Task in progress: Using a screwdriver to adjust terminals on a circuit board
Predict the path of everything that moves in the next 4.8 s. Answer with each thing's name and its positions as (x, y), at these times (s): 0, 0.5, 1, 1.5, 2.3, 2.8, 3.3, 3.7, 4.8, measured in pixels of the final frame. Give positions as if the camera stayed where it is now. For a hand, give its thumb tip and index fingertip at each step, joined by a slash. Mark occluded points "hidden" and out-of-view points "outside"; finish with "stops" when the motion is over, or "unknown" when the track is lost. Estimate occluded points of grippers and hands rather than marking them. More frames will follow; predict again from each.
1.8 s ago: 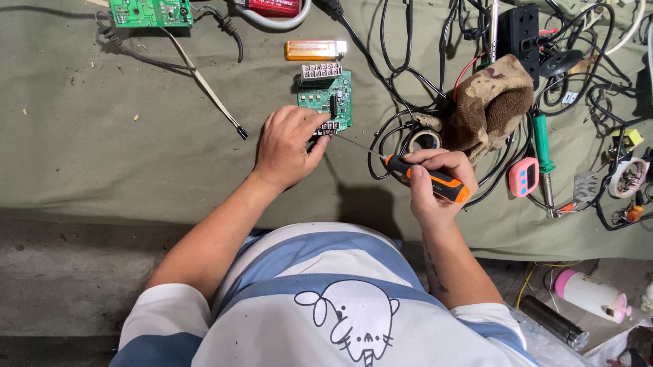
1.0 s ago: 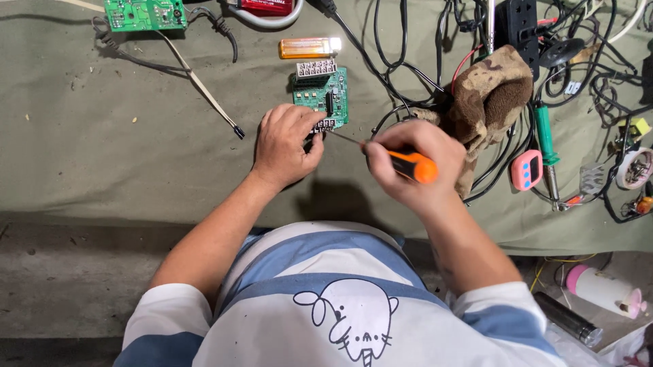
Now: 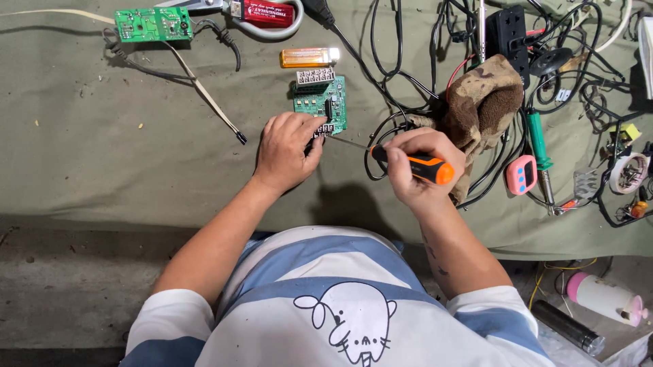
orange and black screwdriver: (396, 158) (385, 154) (380, 149) (376, 145) (371, 140) (376, 133) (375, 131) (350, 124) (356, 144)
left hand: (318, 139)/(324, 121) (318, 138)/(327, 120) (319, 138)/(326, 120) (320, 138)/(327, 121) (321, 140)/(326, 122) (322, 142)/(327, 121) (331, 142)/(334, 129) (332, 136)/(330, 137) (335, 151)/(361, 124)
right hand: (392, 145)/(404, 154) (378, 141)/(390, 152) (368, 138)/(383, 148) (361, 129)/(374, 143) (350, 114)/(363, 134) (352, 106)/(367, 127) (344, 111)/(364, 124) (349, 151)/(370, 79) (359, 155)/(348, 129)

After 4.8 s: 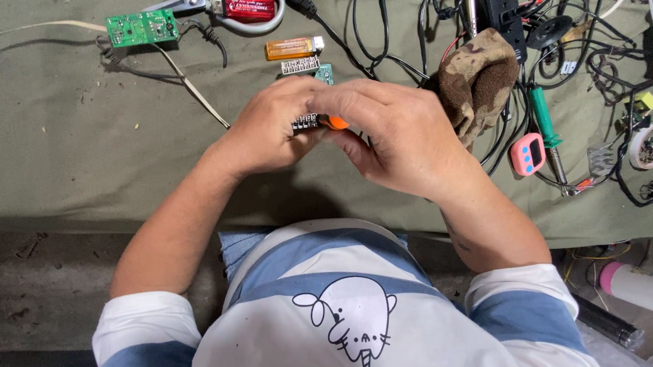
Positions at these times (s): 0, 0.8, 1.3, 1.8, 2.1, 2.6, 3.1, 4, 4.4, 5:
orange and black screwdriver: (331, 121) (331, 119) (332, 121) (335, 129) (334, 129) (334, 130) (341, 139) (355, 134) (351, 126) (360, 130)
left hand: (316, 133)/(338, 104) (330, 127)/(325, 117) (351, 145)/(336, 101) (333, 135)/(334, 103) (334, 133)/(338, 102) (344, 145)/(335, 115) (332, 136)/(334, 111) (310, 135)/(310, 110) (318, 132)/(315, 113) (318, 132)/(316, 113)
right hand: (328, 129)/(313, 103) (331, 145)/(316, 85) (323, 140)/(327, 96) (339, 125)/(321, 114) (350, 121)/(324, 116) (326, 140)/(330, 113) (341, 136)/(320, 128) (386, 153)/(380, 151) (381, 139)/(370, 144) (388, 142)/(370, 129)

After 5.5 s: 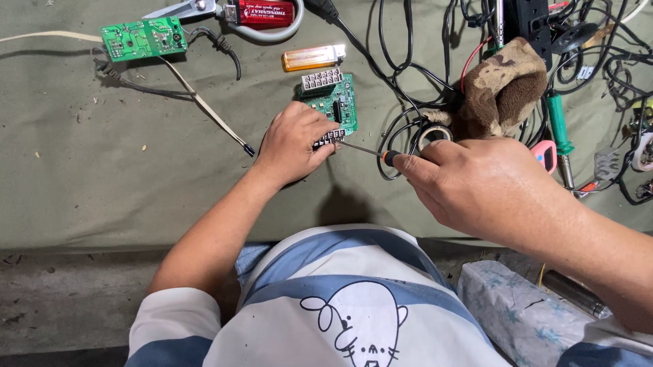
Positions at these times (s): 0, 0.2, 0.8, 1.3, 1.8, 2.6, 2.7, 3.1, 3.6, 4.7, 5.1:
orange and black screwdriver: (394, 159) (395, 158) (375, 160) (367, 155) (359, 150) (360, 152) (360, 152) (420, 171) (435, 151) (428, 187) (411, 215)
small metal terminal screw: hidden hidden hidden hidden hidden hidden hidden hidden hidden (317, 172) (309, 183)
left hand: (338, 146)/(337, 127) (339, 147)/(336, 127) (339, 147)/(337, 127) (339, 146)/(338, 129) (340, 147)/(338, 127) (341, 146)/(338, 126) (341, 147)/(338, 127) (339, 143)/(336, 127) (387, 141)/(378, 146) (310, 173)/(304, 170) (308, 181)/(306, 171)
right hand: (417, 174)/(401, 155) (430, 177)/(398, 156) (400, 177)/(401, 184) (388, 163)/(390, 177) (402, 181)/(389, 176) (407, 186)/(393, 173) (405, 186)/(393, 177) (426, 184)/(413, 158) (439, 165)/(443, 152) (458, 207)/(472, 196) (441, 230)/(443, 220)

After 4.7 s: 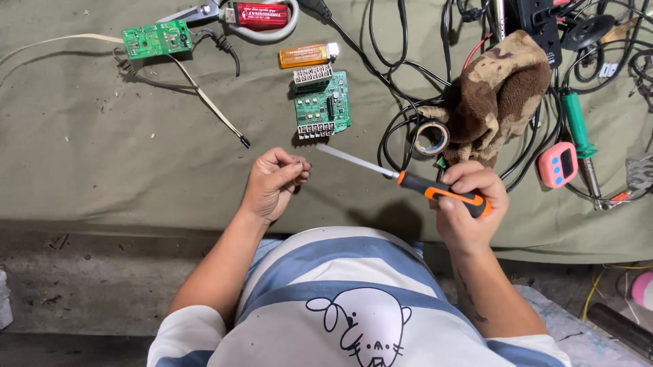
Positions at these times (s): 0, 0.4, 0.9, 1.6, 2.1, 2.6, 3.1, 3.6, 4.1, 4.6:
orange and black screwdriver: (410, 180) (389, 207) (388, 204) (388, 201) (386, 204) (382, 208) stops
left hand: (300, 167)/(294, 164) (299, 175)/(298, 166) (301, 181)/(298, 171) stops
right hand: (439, 200)/(458, 191) (418, 222)/(423, 213) (418, 218)/(424, 210) (415, 214)/(421, 205) (411, 217)/(418, 210) (407, 227)/(410, 217) (406, 229)/(409, 220) (404, 229)/(408, 220) (406, 227)/(409, 217) (401, 228)/(403, 217)

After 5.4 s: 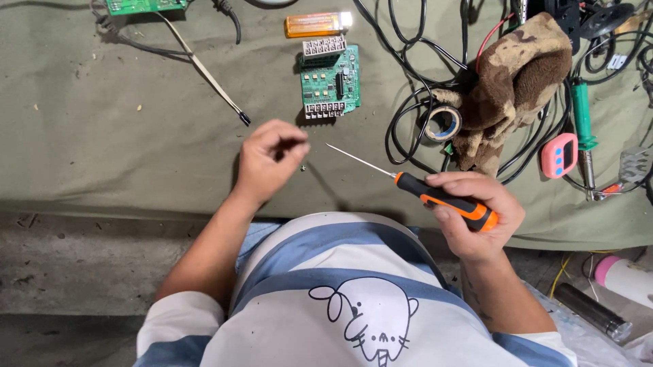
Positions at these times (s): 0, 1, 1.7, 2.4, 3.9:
orange and black screwdriver: (413, 185) (435, 211) (439, 209) stops
small metal terminal screw: (303, 168) (320, 183) (322, 189) stops
left hand: (307, 147)/(305, 137) (318, 190)/(316, 183) (321, 197)/(314, 188) (325, 197)/(321, 187) (324, 197)/(315, 196)
right hand: (435, 207)/(445, 191) (407, 208)/(406, 204) (418, 216)/(424, 195) (418, 217)/(425, 194) (423, 211)/(426, 193)

